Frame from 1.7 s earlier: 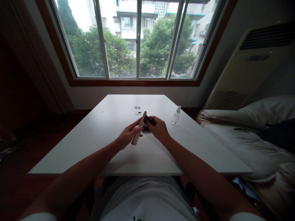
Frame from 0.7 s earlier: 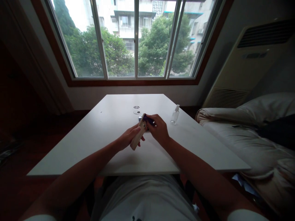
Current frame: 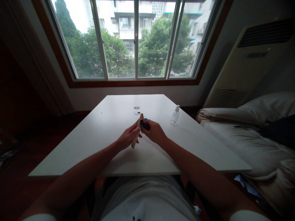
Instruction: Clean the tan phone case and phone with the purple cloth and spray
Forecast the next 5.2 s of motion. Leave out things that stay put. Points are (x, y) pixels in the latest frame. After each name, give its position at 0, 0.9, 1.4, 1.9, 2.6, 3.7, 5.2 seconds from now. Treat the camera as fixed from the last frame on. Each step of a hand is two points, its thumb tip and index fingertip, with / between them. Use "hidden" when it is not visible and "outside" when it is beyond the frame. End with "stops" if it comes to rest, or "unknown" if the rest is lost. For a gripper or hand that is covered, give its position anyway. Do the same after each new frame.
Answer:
tan phone case: (137, 131) (137, 130) (135, 126) (138, 131) (135, 125) (138, 130) (134, 129)
purple cloth: (145, 125) (145, 124) (140, 134) (146, 121) (137, 135) (149, 118) (142, 126)
left hand: (139, 127)/(141, 120) (139, 128)/(139, 118) (137, 126)/(135, 115) (140, 128)/(142, 122) (132, 121)/(139, 121) (142, 132)/(140, 118) (135, 123)/(135, 122)
right hand: (143, 128)/(143, 125) (144, 126)/(142, 121) (137, 136)/(136, 134) (143, 123)/(144, 119) (137, 137)/(133, 132) (147, 120)/(146, 116) (140, 127)/(138, 123)

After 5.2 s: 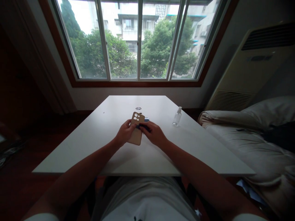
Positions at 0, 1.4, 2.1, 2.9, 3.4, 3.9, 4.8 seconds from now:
purple cloth: (144, 127) (145, 126) (143, 129) (146, 125) (144, 127) (148, 122) (145, 125)
left hand: (138, 124)/(137, 122) (143, 134)/(144, 123) (140, 134)/(144, 123) (139, 133)/(142, 122) (138, 132)/(141, 122) (139, 132)/(141, 122) (139, 130)/(140, 123)
right hand: (142, 128)/(140, 124) (143, 128)/(139, 123) (141, 132)/(138, 127) (145, 127)/(142, 122) (143, 128)/(141, 123) (146, 124)/(146, 120) (144, 126)/(142, 122)

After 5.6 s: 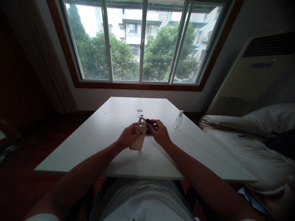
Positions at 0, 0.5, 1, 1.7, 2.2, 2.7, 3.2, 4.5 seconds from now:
purple cloth: (151, 123) (152, 123) (145, 128) (150, 124) (147, 126) (144, 129) stops
right hand: (149, 125)/(149, 121) (150, 124)/(150, 120) (145, 130)/(142, 124) (149, 125)/(147, 121) (147, 128)/(144, 123) (145, 131)/(141, 126) stops

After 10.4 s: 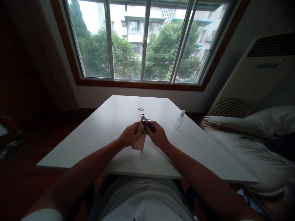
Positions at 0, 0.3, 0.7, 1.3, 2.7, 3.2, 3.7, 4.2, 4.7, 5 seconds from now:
purple cloth: (148, 125) (149, 124) (150, 123) (150, 124) (147, 127) (146, 126) (147, 124) (149, 123) (149, 123) (142, 128)
right hand: (147, 128)/(146, 123) (148, 128)/(147, 123) (149, 126)/(149, 122) (149, 126)/(148, 122) (146, 129)/(144, 124) (148, 128)/(145, 122) (149, 128)/(145, 120) (150, 126)/(147, 118) (151, 125)/(148, 118) (147, 130)/(142, 122)

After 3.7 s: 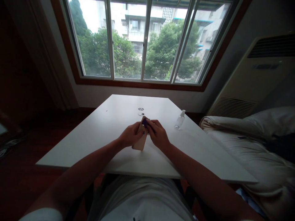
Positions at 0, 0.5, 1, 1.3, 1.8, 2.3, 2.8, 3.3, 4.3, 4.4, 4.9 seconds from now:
purple cloth: (147, 124) (149, 123) (149, 123) (142, 127) (142, 129) (145, 126) (148, 124) (153, 120) (146, 122) (150, 120) (149, 120)
right hand: (149, 127)/(146, 120) (151, 126)/(147, 118) (151, 125)/(148, 117) (148, 130)/(143, 122) (146, 131)/(141, 124) (148, 129)/(144, 121) (150, 126)/(147, 119) (154, 122)/(151, 116) (150, 126)/(145, 119) (152, 124)/(148, 117) (152, 124)/(148, 117)

